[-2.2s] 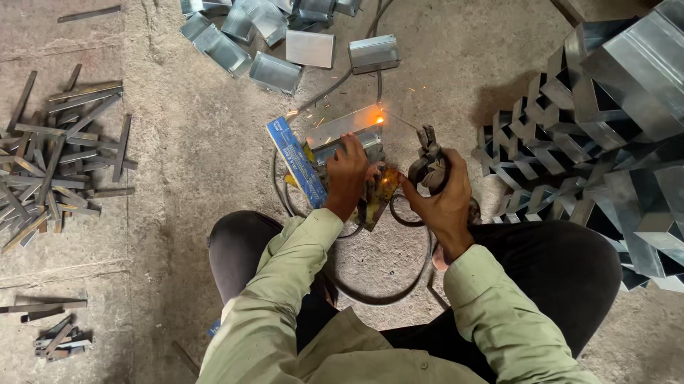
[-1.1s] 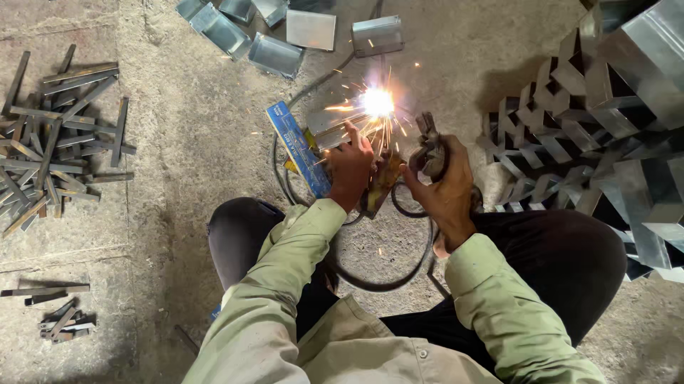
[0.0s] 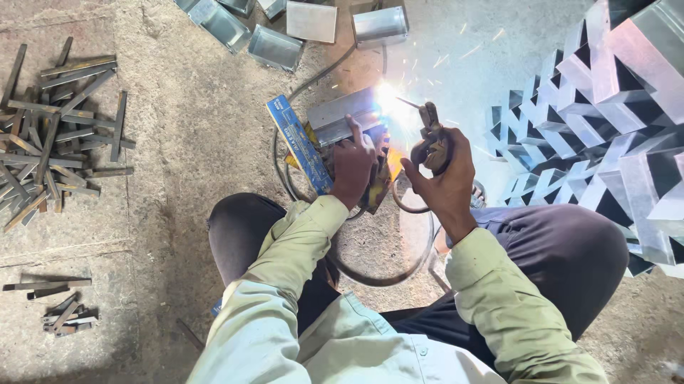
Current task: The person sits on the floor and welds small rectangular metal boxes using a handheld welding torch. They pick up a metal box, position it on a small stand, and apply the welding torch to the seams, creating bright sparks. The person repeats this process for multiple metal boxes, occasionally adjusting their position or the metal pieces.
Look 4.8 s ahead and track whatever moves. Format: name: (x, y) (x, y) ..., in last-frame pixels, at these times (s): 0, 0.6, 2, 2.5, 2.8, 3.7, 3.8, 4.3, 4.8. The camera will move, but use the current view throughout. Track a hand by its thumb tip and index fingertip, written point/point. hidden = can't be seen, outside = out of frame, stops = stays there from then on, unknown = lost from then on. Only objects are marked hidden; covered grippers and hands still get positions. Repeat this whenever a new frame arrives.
welding electrode holder with rod and cable: (434, 140) (373, 159) (380, 168) (468, 138) (496, 159) (461, 139) (469, 146) (460, 148) (432, 156)
rectangular galvanized metal box: (344, 115) (362, 112) (365, 127) (363, 112) outside hidden hidden hidden hidden
rectangular galvanized metal box: hidden hidden hidden hidden hidden outside outside (358, 131) (358, 132)
left hand: (360, 147)/(354, 135) (391, 160)/(386, 147) (389, 159)/(379, 142) (362, 114)/(361, 103) (284, 27)/(278, 25) outside outside (344, 147)/(337, 111) (356, 144)/(350, 109)
right hand: (409, 159)/(434, 139) (356, 186)/(383, 145) (360, 182)/(386, 146) (437, 150)/(491, 123) (464, 159)/(520, 145) (439, 144)/(478, 134) (445, 144)/(479, 136) (440, 146)/(470, 133) (409, 171)/(446, 137)

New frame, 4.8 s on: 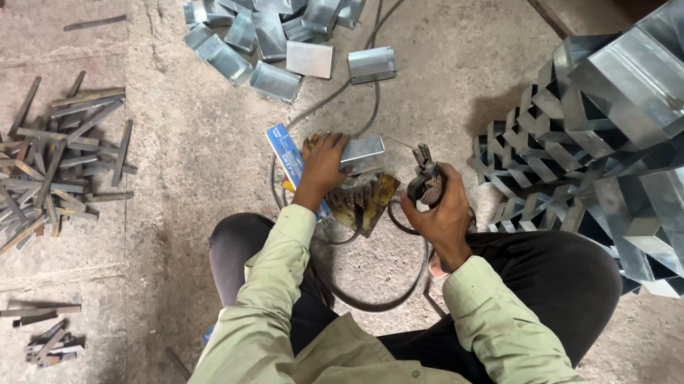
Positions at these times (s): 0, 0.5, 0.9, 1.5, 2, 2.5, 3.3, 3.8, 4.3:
welding electrode holder with rod and cable: (426, 179) (426, 174) (425, 176) (426, 177) (396, 182) (373, 186) (371, 187) (443, 164) (453, 169)
left hand: (352, 168)/(347, 134) (283, 106)/(280, 97) (275, 105)/(274, 101) (276, 107)/(276, 103) (241, 111)/(237, 104) (233, 112)/(230, 106) (238, 113)/(235, 103) (353, 153)/(344, 123) (357, 170)/(355, 163)
right hand: (405, 193)/(439, 162) (407, 188)/(434, 161) (405, 191)/(436, 159) (405, 192)/(437, 161) (374, 197)/(407, 164) (356, 206)/(380, 166) (354, 202)/(371, 171) (415, 171)/(459, 148) (427, 178)/(471, 157)

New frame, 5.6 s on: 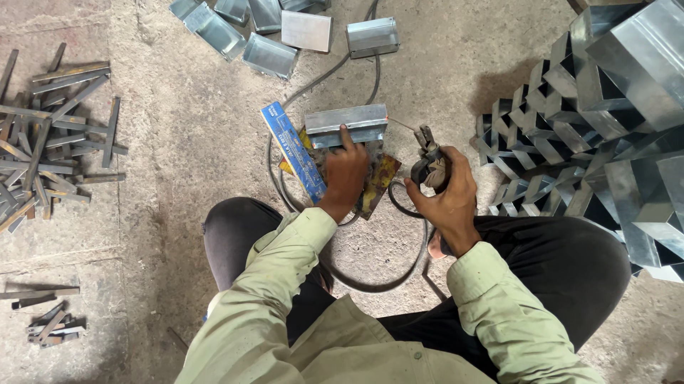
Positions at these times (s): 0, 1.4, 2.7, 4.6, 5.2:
welding electrode holder with rod and cable: (430, 162) (437, 159) (374, 169) (477, 155) (466, 140)
rectangular galvanized metal box: (345, 125) (348, 122) (365, 125) outside hidden
left hand: (355, 156)/(352, 154) (357, 157)/(352, 158) (399, 182)/(386, 161) outside outside
right hand: (409, 180)/(442, 147) (413, 177)/(441, 148) (358, 192)/(382, 152) (464, 142)/(506, 132) (445, 139)/(480, 135)

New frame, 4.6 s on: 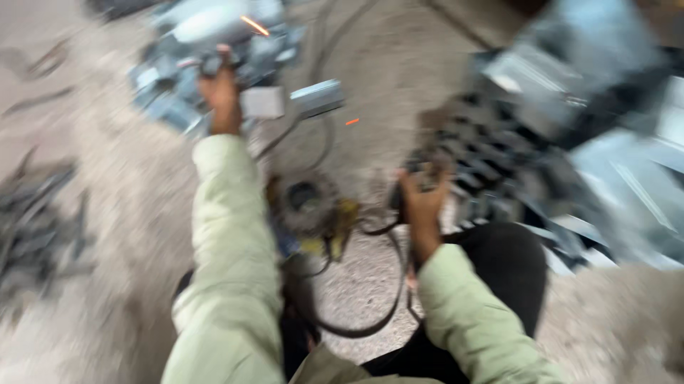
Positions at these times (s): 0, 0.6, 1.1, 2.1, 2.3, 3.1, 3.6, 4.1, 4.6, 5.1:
welding electrode holder with rod and cable: (417, 179) (402, 170) (410, 166) (382, 194) (378, 196) (379, 197) (354, 205) (336, 210) (331, 210) (364, 187)
rectangular galvanized metal box: hidden outside outside (309, 199) (297, 205) stops
left hand: (223, 48)/(219, 55) (664, 208)/outside (640, 114)/(666, 102) (312, 202)/(294, 171) (265, 168)/(247, 155) (236, 166)/(232, 162) (200, 175)/(199, 170) (188, 185)/(191, 177) (193, 183)/(194, 175) (220, 183)/(212, 176)
right hand: (401, 171)/(436, 154) (382, 174)/(413, 162) (385, 191)/(413, 175) (368, 211)/(389, 178) (364, 213)/(382, 179) (364, 208)/(376, 184) (341, 221)/(355, 185) (328, 230)/(336, 192) (324, 230)/(326, 198) (348, 203)/(369, 169)

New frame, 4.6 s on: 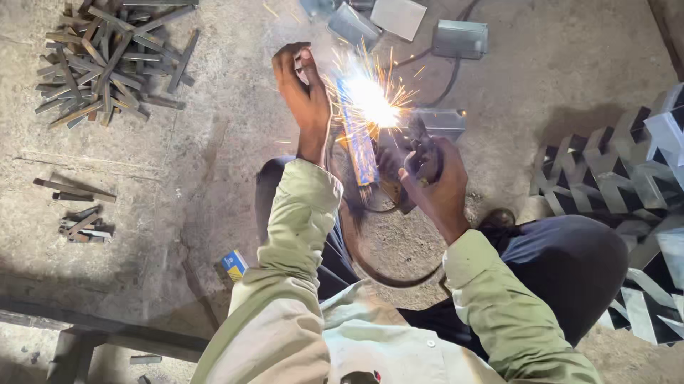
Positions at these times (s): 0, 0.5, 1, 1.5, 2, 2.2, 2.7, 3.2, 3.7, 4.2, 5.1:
welding electrode holder with rod and cable: (421, 154) (469, 147) (507, 154) (516, 159) (491, 159) (483, 153) (484, 154) (481, 153) (483, 151) (491, 151) (408, 160)
rectangular galvanized metal box: (422, 125) (422, 125) (411, 112) (403, 129) (410, 102) (416, 102) (413, 107) (411, 104) (409, 108) (412, 110) (412, 119)
left hand: (304, 53)/(307, 45) (327, 67)/(323, 57) (399, 129)/(409, 112) (381, 122)/(384, 108) (398, 119)/(401, 110) (399, 129)/(404, 107) (402, 145)/(400, 137) (399, 149)/(395, 149) (402, 153)/(405, 142) (407, 152)/(416, 139) (426, 179)/(424, 161)
right hand: (403, 170)/(424, 139) (441, 156)/(488, 131) (479, 158)/(534, 144) (487, 161)/(541, 149) (460, 169)/(509, 146) (452, 166)/(499, 141) (452, 162)/(503, 140) (451, 163)/(497, 140) (453, 165)/(497, 141) (458, 160)/(508, 141) (390, 177)/(421, 143)

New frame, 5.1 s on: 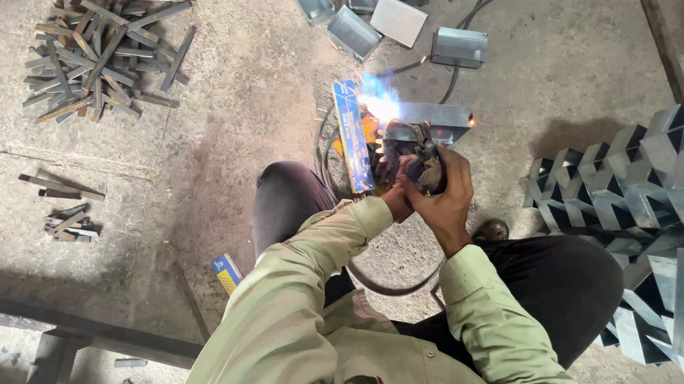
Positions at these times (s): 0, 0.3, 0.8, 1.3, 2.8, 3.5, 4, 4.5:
welding electrode holder with rod and cable: (425, 162) (429, 163) (434, 167) (540, 167) (518, 207) (487, 182) (491, 188) (485, 174)
rectangular galvanized metal box: hidden hidden hidden hidden (506, 140) (431, 134) (430, 131) (430, 128)
left hand: (436, 183)/(435, 165) (435, 186)/(433, 165) (436, 184)/(430, 157) (426, 120)/(431, 112) (454, 150)/(488, 111) (426, 123)/(426, 83) (373, 51)/(367, 36) (373, 48)/(369, 41)
right hand: (405, 178)/(440, 146) (415, 170)/(437, 148) (411, 176)/(448, 146) (514, 168)/(567, 157) (528, 193)/(527, 199) (460, 190)/(506, 167) (460, 187)/(493, 163) (459, 188)/(502, 158)

